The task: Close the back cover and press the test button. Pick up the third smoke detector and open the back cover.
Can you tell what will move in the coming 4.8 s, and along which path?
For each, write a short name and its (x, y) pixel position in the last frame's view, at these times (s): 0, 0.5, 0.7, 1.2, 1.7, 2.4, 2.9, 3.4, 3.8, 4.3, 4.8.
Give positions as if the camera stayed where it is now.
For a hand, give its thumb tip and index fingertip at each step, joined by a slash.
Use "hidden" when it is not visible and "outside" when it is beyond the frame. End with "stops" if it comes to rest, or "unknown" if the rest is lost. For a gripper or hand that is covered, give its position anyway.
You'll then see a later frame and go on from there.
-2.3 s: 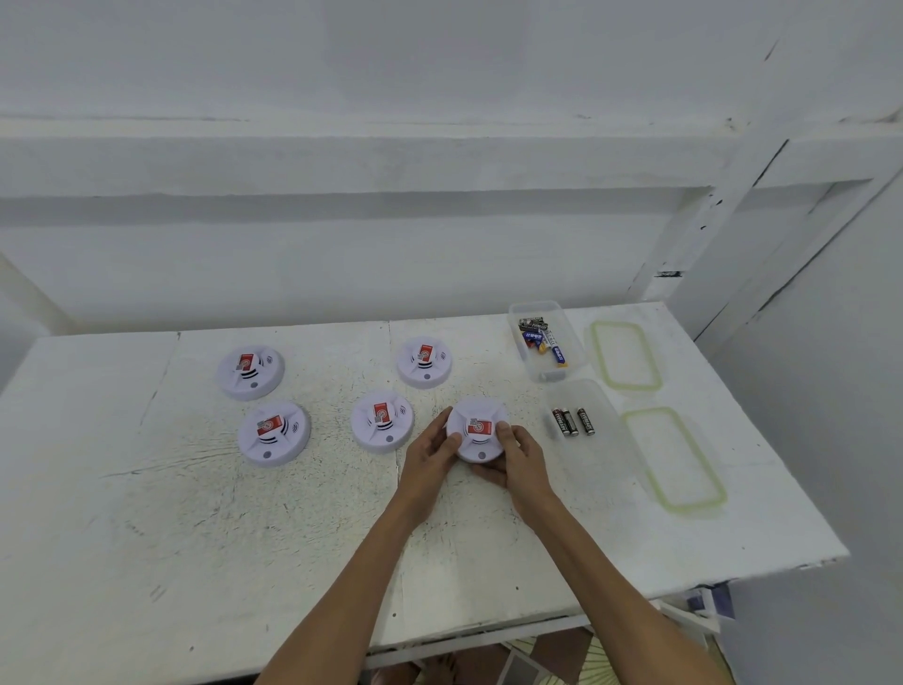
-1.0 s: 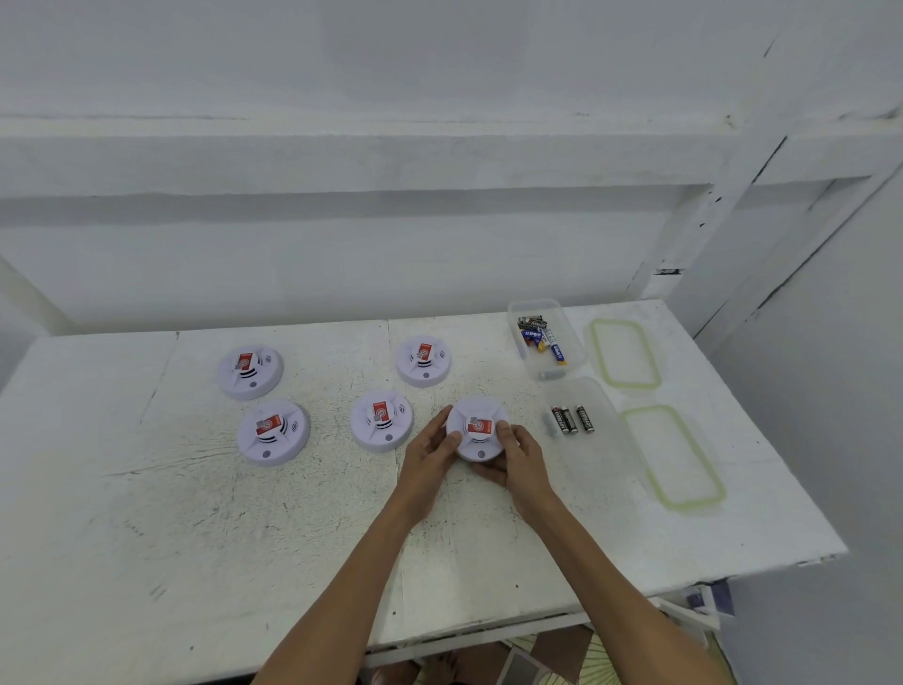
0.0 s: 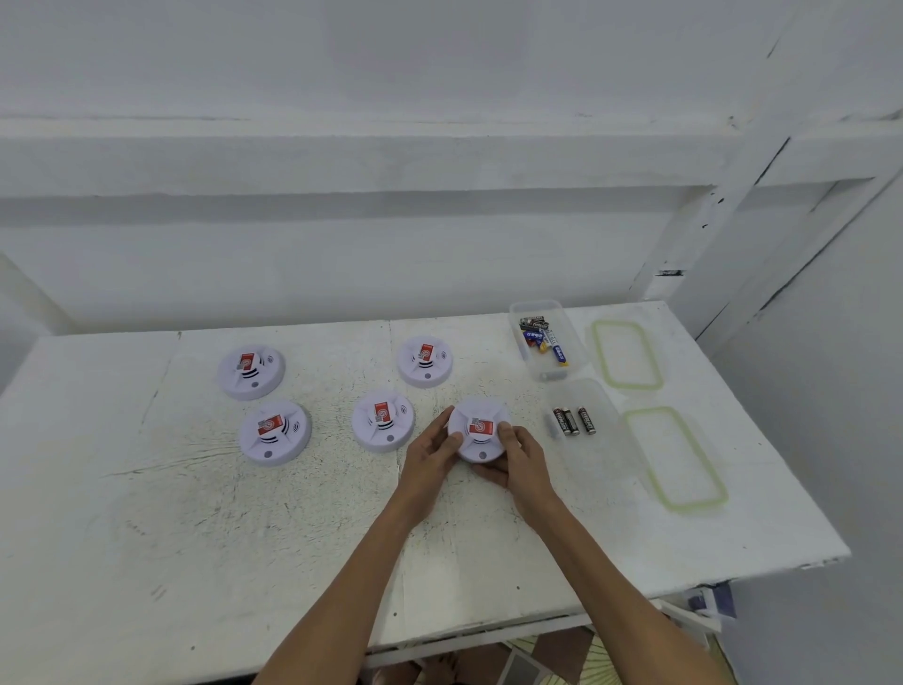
round white smoke detector: (480, 429) (480, 428) (462, 408) (338, 357) stops
round white smoke detector: (425, 359) (425, 359) (425, 359) (425, 359) (425, 359) (420, 357) (424, 352) (454, 363) (453, 387) (460, 410) (462, 411)
white plastic back cover: hidden hidden hidden hidden hidden hidden hidden (455, 364) (456, 386) (463, 407) (465, 408)
left hand: (466, 434)/(461, 409) (463, 436)/(463, 412) (443, 412)/(435, 386) (318, 365)/(315, 358) (314, 380)/(326, 369) (379, 365)/(378, 343) (412, 367)/(413, 349) (437, 370)/(437, 362) (422, 376)/(453, 378) (428, 393)/(467, 397) (431, 393)/(470, 399)
right hand: (501, 426)/(488, 434) (499, 425)/(488, 433) (481, 403)/(469, 408) (368, 357)/(369, 344) (365, 367)/(361, 369) (434, 356)/(435, 340) (441, 385)/(448, 344) (472, 345)/(474, 344) (481, 378)/(488, 386) (441, 420)/(481, 393) (445, 419)/(483, 390)

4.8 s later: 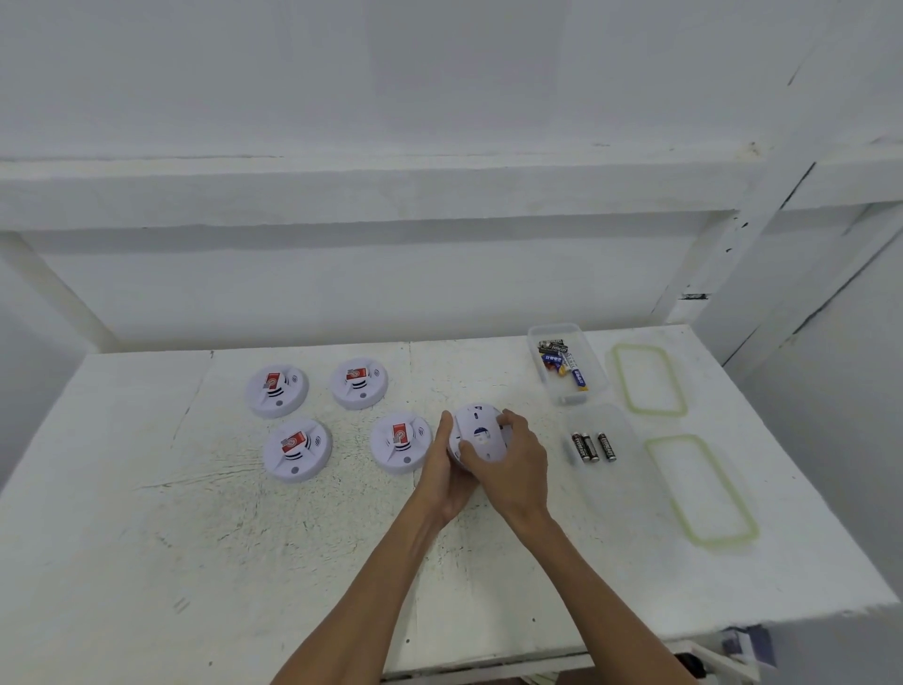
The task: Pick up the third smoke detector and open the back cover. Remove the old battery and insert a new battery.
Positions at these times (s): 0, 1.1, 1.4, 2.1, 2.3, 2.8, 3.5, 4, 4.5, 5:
round white smoke detector: (478, 435) (476, 430) (478, 427) (475, 428) (470, 429) (449, 431) (460, 433) (472, 437) (479, 444) (476, 450)
white plastic back cover: (481, 432) (480, 423) (483, 421) (479, 424) (480, 424) (515, 428) hidden hidden hidden hidden
blue and yellow battery: hidden hidden hidden hidden hidden (443, 411) (457, 414) (469, 419) (482, 425) (475, 424)
blue and yellow battery: hidden hidden hidden hidden hidden (446, 421) (458, 425) (471, 430) hidden hidden
left hand: (448, 416)/(487, 423) (452, 409)/(484, 413) (453, 409)/(487, 412) (448, 413)/(482, 417) (444, 415)/(482, 416) (415, 415)/(447, 411) (428, 418)/(465, 416) (443, 419)/(481, 423) (460, 428)/(491, 428) (459, 426)/(491, 433)
right hand: (461, 442)/(499, 415) (462, 439)/(494, 412) (466, 443)/(495, 412) (457, 444)/(487, 408) (459, 443)/(489, 410) (504, 444)/(529, 420) (482, 411)/(487, 409) (490, 417)/(490, 415) (467, 420)/(499, 421) (473, 425)/(495, 439)

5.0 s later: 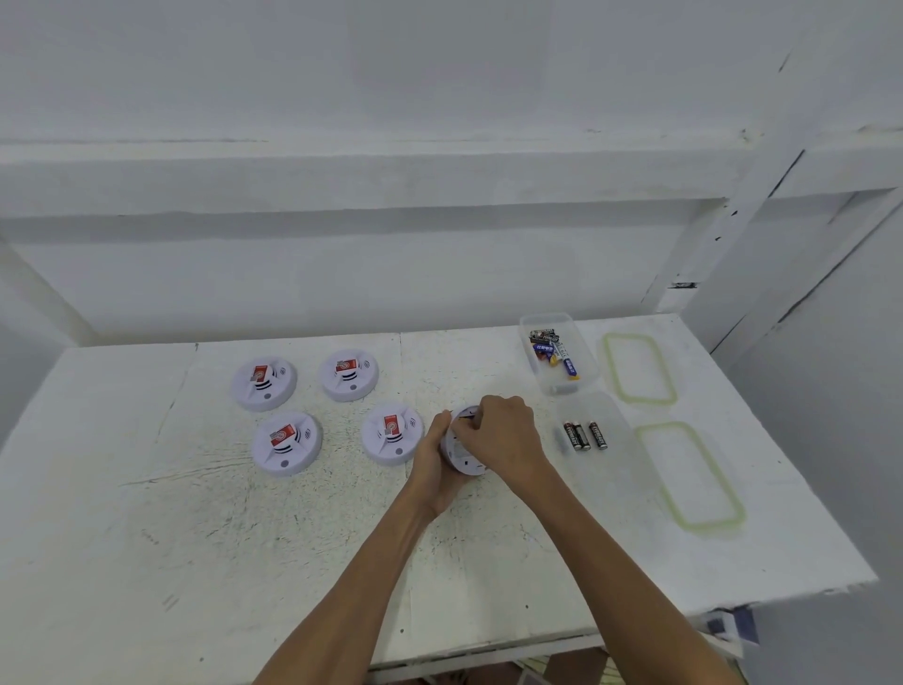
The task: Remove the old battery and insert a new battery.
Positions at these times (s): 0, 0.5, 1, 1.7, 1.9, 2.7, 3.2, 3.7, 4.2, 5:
blue and yellow battery: (465, 413) (458, 412) (451, 410) (583, 419) (585, 425) (590, 433) stops
blue and yellow battery: hidden hidden hidden (475, 418) (473, 420) (477, 417) (480, 419) (476, 417) (517, 395) (575, 429)
left hand: (449, 416)/(481, 423) (449, 418)/(482, 419) (437, 410)/(468, 405) (444, 408)/(482, 410) (445, 412)/(483, 415) (449, 409)/(488, 411) (449, 412)/(487, 410) (447, 411)/(484, 411) (440, 406)/(480, 409) (439, 411)/(477, 414)
right hand: (463, 414)/(485, 428) (452, 408)/(479, 403) (454, 416)/(456, 404) (593, 426)/(591, 427) (601, 437)/(595, 437) (502, 414)/(501, 416) (502, 407)/(501, 416) (487, 401)/(499, 408) (528, 402)/(531, 397) (582, 445)/(585, 441)

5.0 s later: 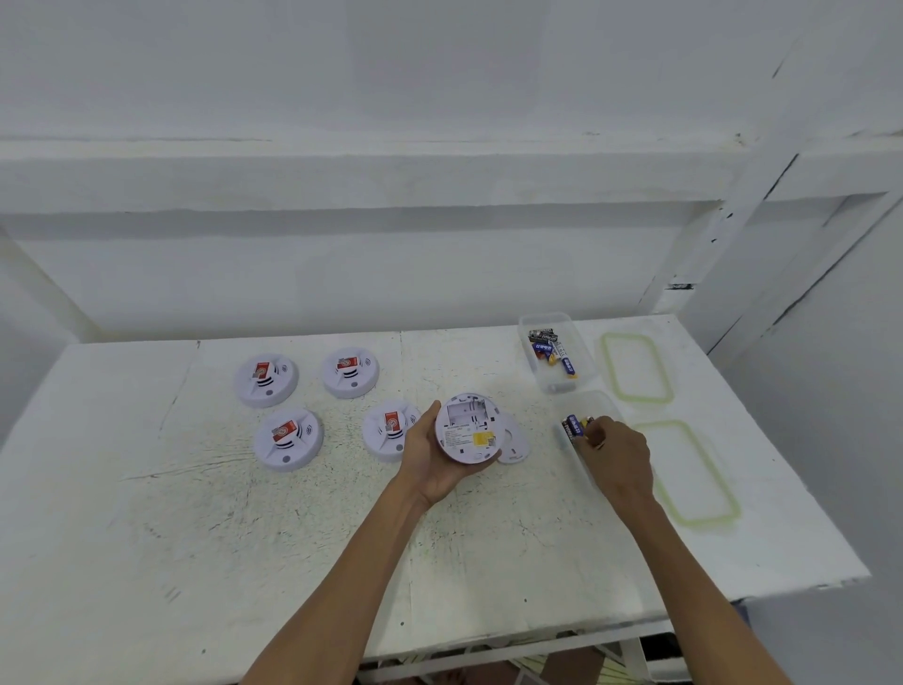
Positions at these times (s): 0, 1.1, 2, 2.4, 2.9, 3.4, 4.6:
round white smoke detector: (470, 427) (460, 404) (460, 395) (466, 395) (473, 402) (477, 401) (464, 394)
blue and yellow battery: hidden hidden (542, 327) (499, 359) (477, 388) (480, 389) (462, 384)
left hand: (442, 408)/(479, 412) (436, 383)/(471, 385) (439, 373)/(471, 377) (440, 379)/(473, 379) (447, 386)/(481, 385) (452, 383)/(487, 385) (439, 376)/(478, 376)
right hand: (582, 443)/(585, 440) (547, 359)/(541, 359) (535, 336)/(536, 322) (497, 354)/(510, 352) (485, 378)/(496, 377) (502, 372)/(485, 381) (563, 361)/(566, 353)

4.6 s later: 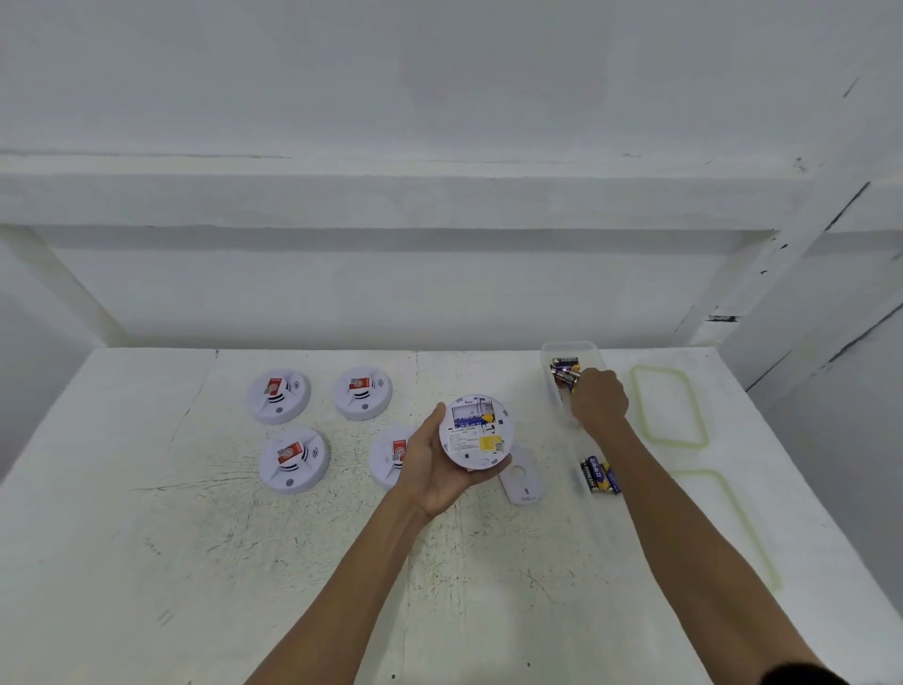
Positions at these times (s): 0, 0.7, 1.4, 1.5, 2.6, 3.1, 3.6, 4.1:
round white smoke detector: (476, 431) (472, 430) (481, 437) (483, 439) (481, 448) (470, 449) (440, 448) (443, 444)
white plastic back cover: (521, 476) (521, 476) (521, 476) (521, 476) (521, 476) (521, 476) (509, 464) (511, 457)
blue and yellow battery: (474, 419) (468, 420) (477, 426) (479, 428) (484, 436) (472, 439) (437, 436) (440, 433)
blue and yellow battery: hidden hidden (492, 411) (489, 417) (486, 427) (472, 430) (437, 428) (439, 425)
left hand: (450, 409)/(491, 412) (445, 409)/(483, 413) (453, 414)/(491, 416) (456, 415)/(488, 416) (456, 428)/(490, 430) (463, 433)/(483, 433) (422, 429)/(451, 430) (412, 425)/(450, 423)
right hand: (587, 396)/(590, 388) (585, 391)/(589, 382) (487, 399)/(496, 406) (479, 405)/(492, 414) (466, 420)/(478, 414) (485, 417)/(479, 414) (506, 459)/(516, 444) (491, 471)/(521, 445)

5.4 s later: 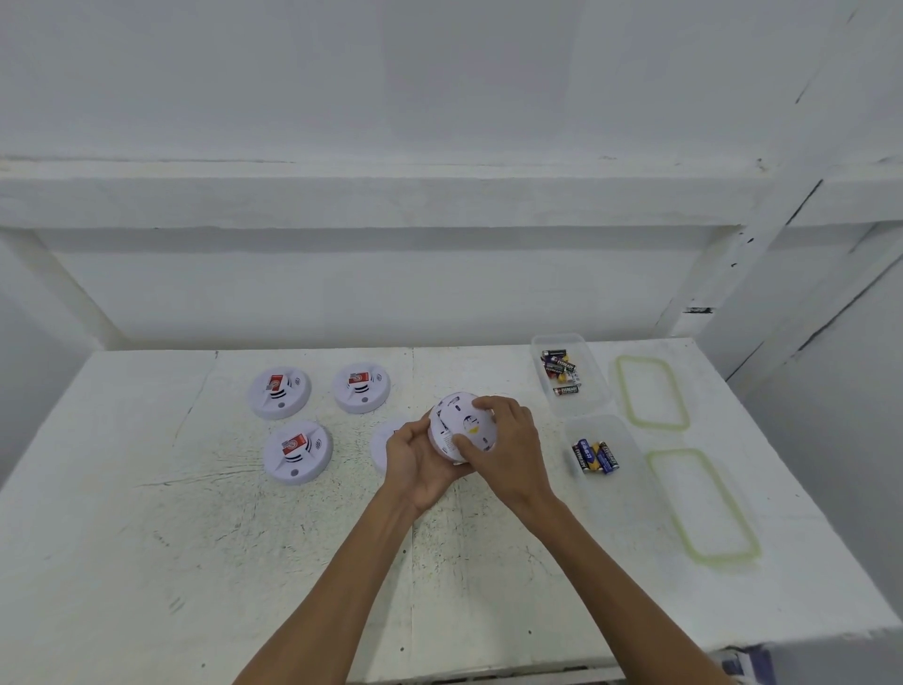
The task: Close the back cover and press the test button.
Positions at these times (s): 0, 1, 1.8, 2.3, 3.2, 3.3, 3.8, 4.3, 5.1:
round white smoke detector: (460, 427) (462, 428) (468, 429) (475, 410) (469, 415) (469, 413) (467, 414) (464, 422) (465, 423)
left hand: (436, 423)/(465, 413) (435, 424)/(468, 413) (444, 410)/(467, 409) (448, 392)/(459, 393) (448, 403)/(450, 386) (448, 401)/(449, 385) (441, 410)/(445, 391) (436, 396)/(471, 397) (450, 402)/(467, 393)
right hand: (457, 438)/(476, 404) (455, 442)/(474, 399) (456, 439)/(485, 401) (469, 444)/(500, 400) (465, 452)/(498, 413) (464, 453)/(499, 414) (463, 432)/(493, 404) (446, 429)/(473, 398) (447, 429)/(484, 406)

